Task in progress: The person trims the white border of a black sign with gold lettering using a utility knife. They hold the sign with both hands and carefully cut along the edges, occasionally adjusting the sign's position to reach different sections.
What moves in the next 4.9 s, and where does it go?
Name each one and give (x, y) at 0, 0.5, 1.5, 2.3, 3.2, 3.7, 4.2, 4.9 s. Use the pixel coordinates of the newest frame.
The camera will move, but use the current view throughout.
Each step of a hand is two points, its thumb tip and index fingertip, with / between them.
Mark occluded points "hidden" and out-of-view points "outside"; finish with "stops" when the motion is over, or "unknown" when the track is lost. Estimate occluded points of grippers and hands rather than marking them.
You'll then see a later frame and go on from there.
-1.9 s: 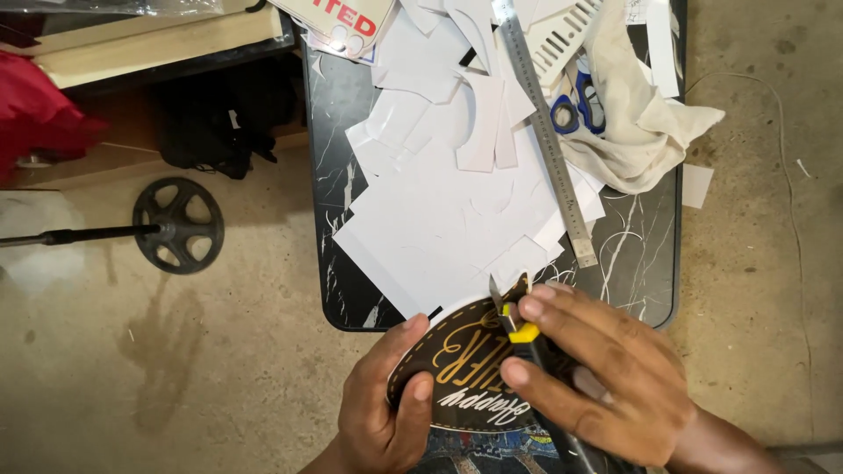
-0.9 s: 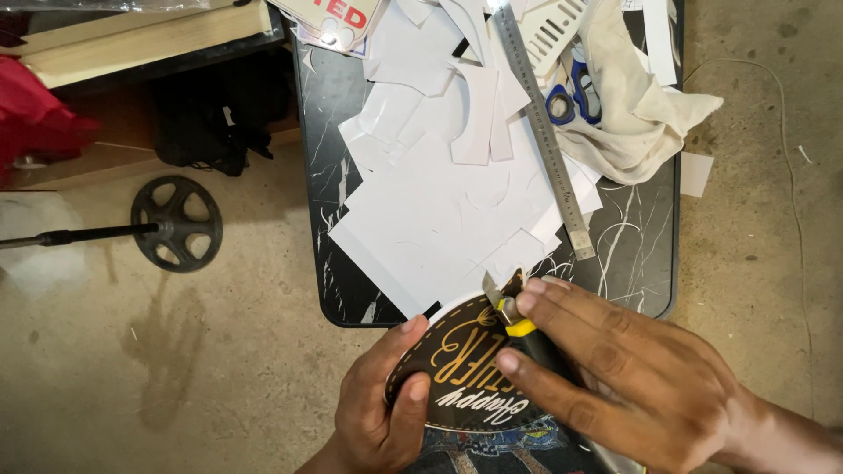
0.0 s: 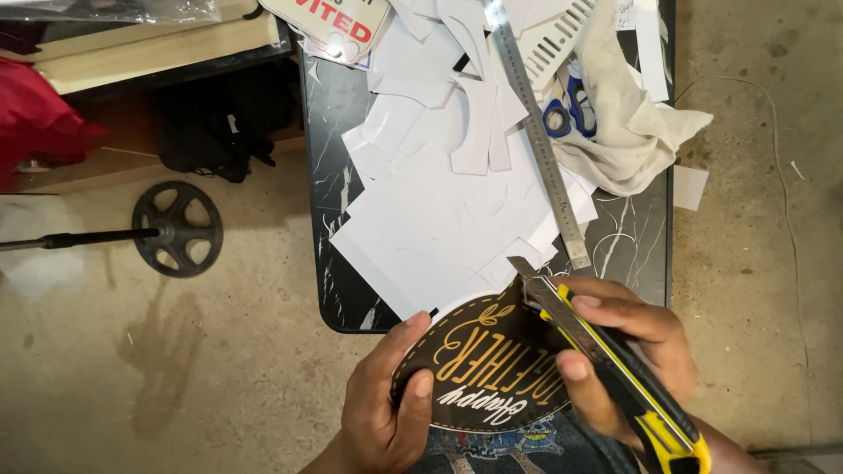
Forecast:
black "Happy Together" speech-bubble sign: (485, 361) (483, 358) (486, 329) (482, 288) (488, 297) (472, 310) stops
yellow and black utility knife: (611, 367) (601, 367) (616, 333) (524, 212) (596, 147) (549, 323) (526, 315) (533, 316)
left hand: (423, 375)/(415, 321) (425, 368)/(417, 314) (433, 334)/(427, 278) (433, 260)/(432, 216) (429, 267)/(432, 223) (423, 297)/(426, 254) (419, 302)/(421, 262) (421, 309)/(423, 270)
right hand: (567, 353)/(596, 301) (551, 353)/(574, 301) (572, 317)/(583, 260) (501, 217)/(484, 197) (559, 145)/(566, 115) (509, 318)/(538, 271) (512, 306)/(499, 270) (522, 308)/(499, 266)

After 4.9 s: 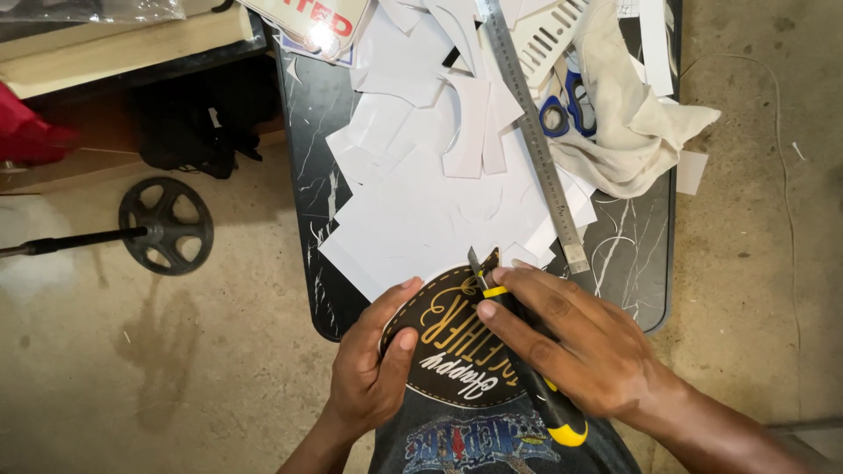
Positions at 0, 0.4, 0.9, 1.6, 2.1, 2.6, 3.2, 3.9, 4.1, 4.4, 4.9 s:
black "Happy Together" speech-bubble sign: (461, 337) (473, 337) (456, 325) (412, 349) stops
yellow and black utility knife: (526, 348) (583, 343) (633, 296) (550, 254) (532, 274) (533, 281) (531, 289) (534, 296) (533, 295) (530, 293) (528, 289)
left hand: (410, 330)/(411, 287) (415, 329)/(417, 282) (386, 288)/(394, 239) (407, 256)/(446, 231) (413, 259)/(450, 235) (418, 261)/(454, 238) (416, 265)/(455, 244) (419, 267)/(456, 247) (417, 267)/(455, 247) (414, 265)/(449, 245) (409, 263)/(445, 242)
right hand: (514, 336)/(488, 295) (527, 327)/(545, 284) (611, 266)/(628, 225) (556, 248)/(524, 237) (533, 278)/(508, 283) (543, 286)/(513, 297) (547, 293)/(513, 302) (550, 298)/(518, 309) (551, 298)/(524, 308) (547, 299)/(512, 302) (553, 289)/(516, 292)

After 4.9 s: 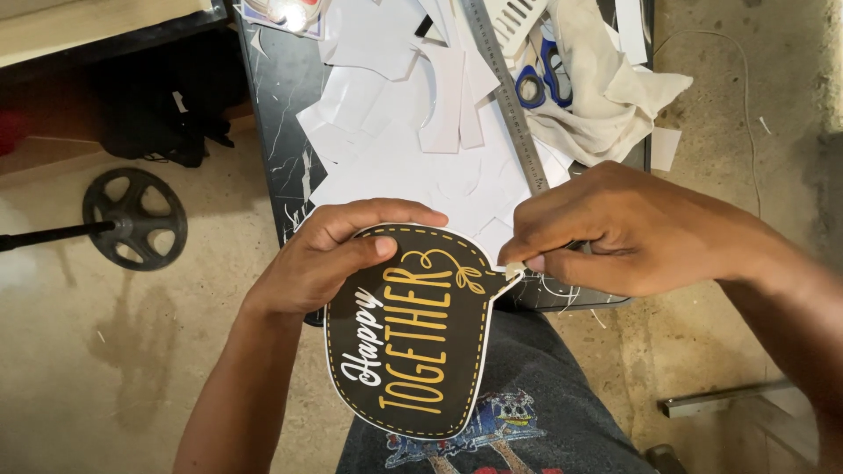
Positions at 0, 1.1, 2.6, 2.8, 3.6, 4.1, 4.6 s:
yellow and black utility knife: (520, 267) (509, 251) (502, 260) (501, 259) (497, 259) stops
left hand: (398, 242)/(434, 222) (385, 236)/(419, 216) (380, 238)/(413, 216) (380, 238)/(413, 216) (376, 239)/(407, 215) stops
right hand: (545, 267)/(508, 270) (526, 256)/(497, 253) (521, 261)/(488, 254) (518, 261)/(488, 253) (511, 258)/(483, 245) (508, 258)/(478, 241) (507, 255)/(477, 241)

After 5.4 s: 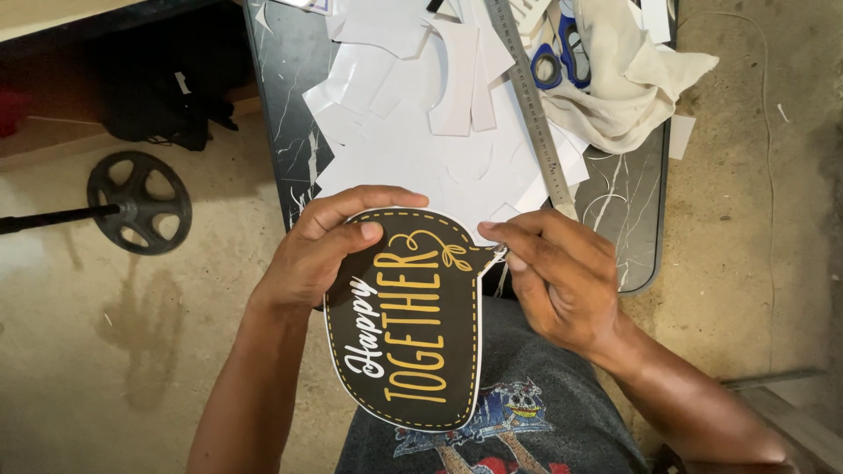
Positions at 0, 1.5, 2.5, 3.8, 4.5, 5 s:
yellow and black utility knife: (503, 252) (505, 250) (498, 254) (491, 261) (481, 269) (481, 270)
right hand: (512, 245)/(487, 222) (500, 255)/(495, 230) (499, 257)/(495, 235) (492, 261)/(488, 239) (485, 269)/(483, 251) (493, 268)/(491, 259)

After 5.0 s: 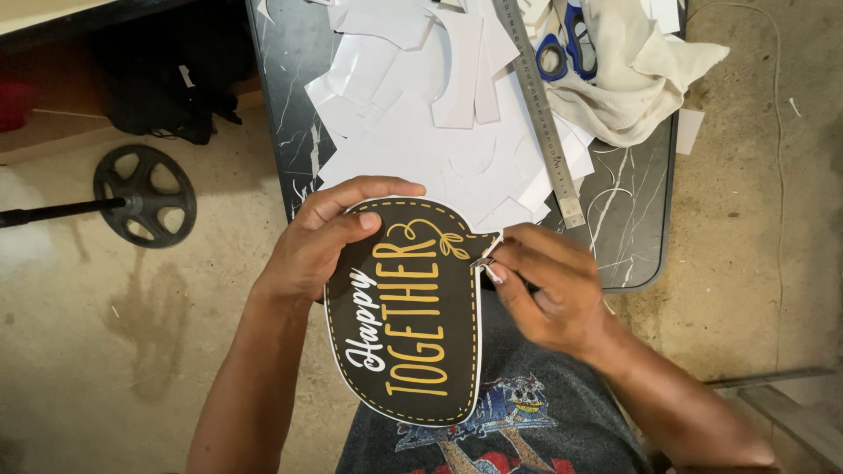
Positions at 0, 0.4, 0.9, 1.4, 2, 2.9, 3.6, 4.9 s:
yellow and black utility knife: (485, 263) (516, 249) (528, 279) (536, 262) (534, 254) (558, 237) (504, 244) (474, 264)
right hand: (498, 261)/(495, 252) (509, 255)/(509, 242) (491, 301)/(493, 270) (491, 295)/(490, 261) (492, 280)/(489, 250) (542, 241)/(536, 218) (509, 247)/(493, 242) (478, 262)/(468, 262)

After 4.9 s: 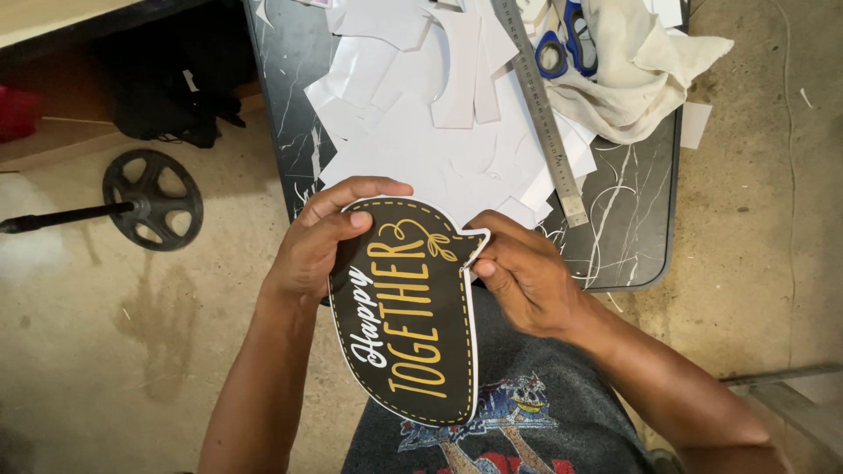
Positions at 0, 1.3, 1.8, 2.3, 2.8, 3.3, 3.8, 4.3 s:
yellow and black utility knife: (473, 267) (503, 244) (482, 256) hidden hidden hidden (496, 252) (507, 239)
right hand: (476, 265)/(467, 264) (469, 277)/(475, 253) (489, 262)/(482, 249) (472, 262)/(464, 251) (466, 261)/(459, 254) (472, 269)/(466, 262) (468, 285)/(475, 256) (461, 274)/(480, 250)

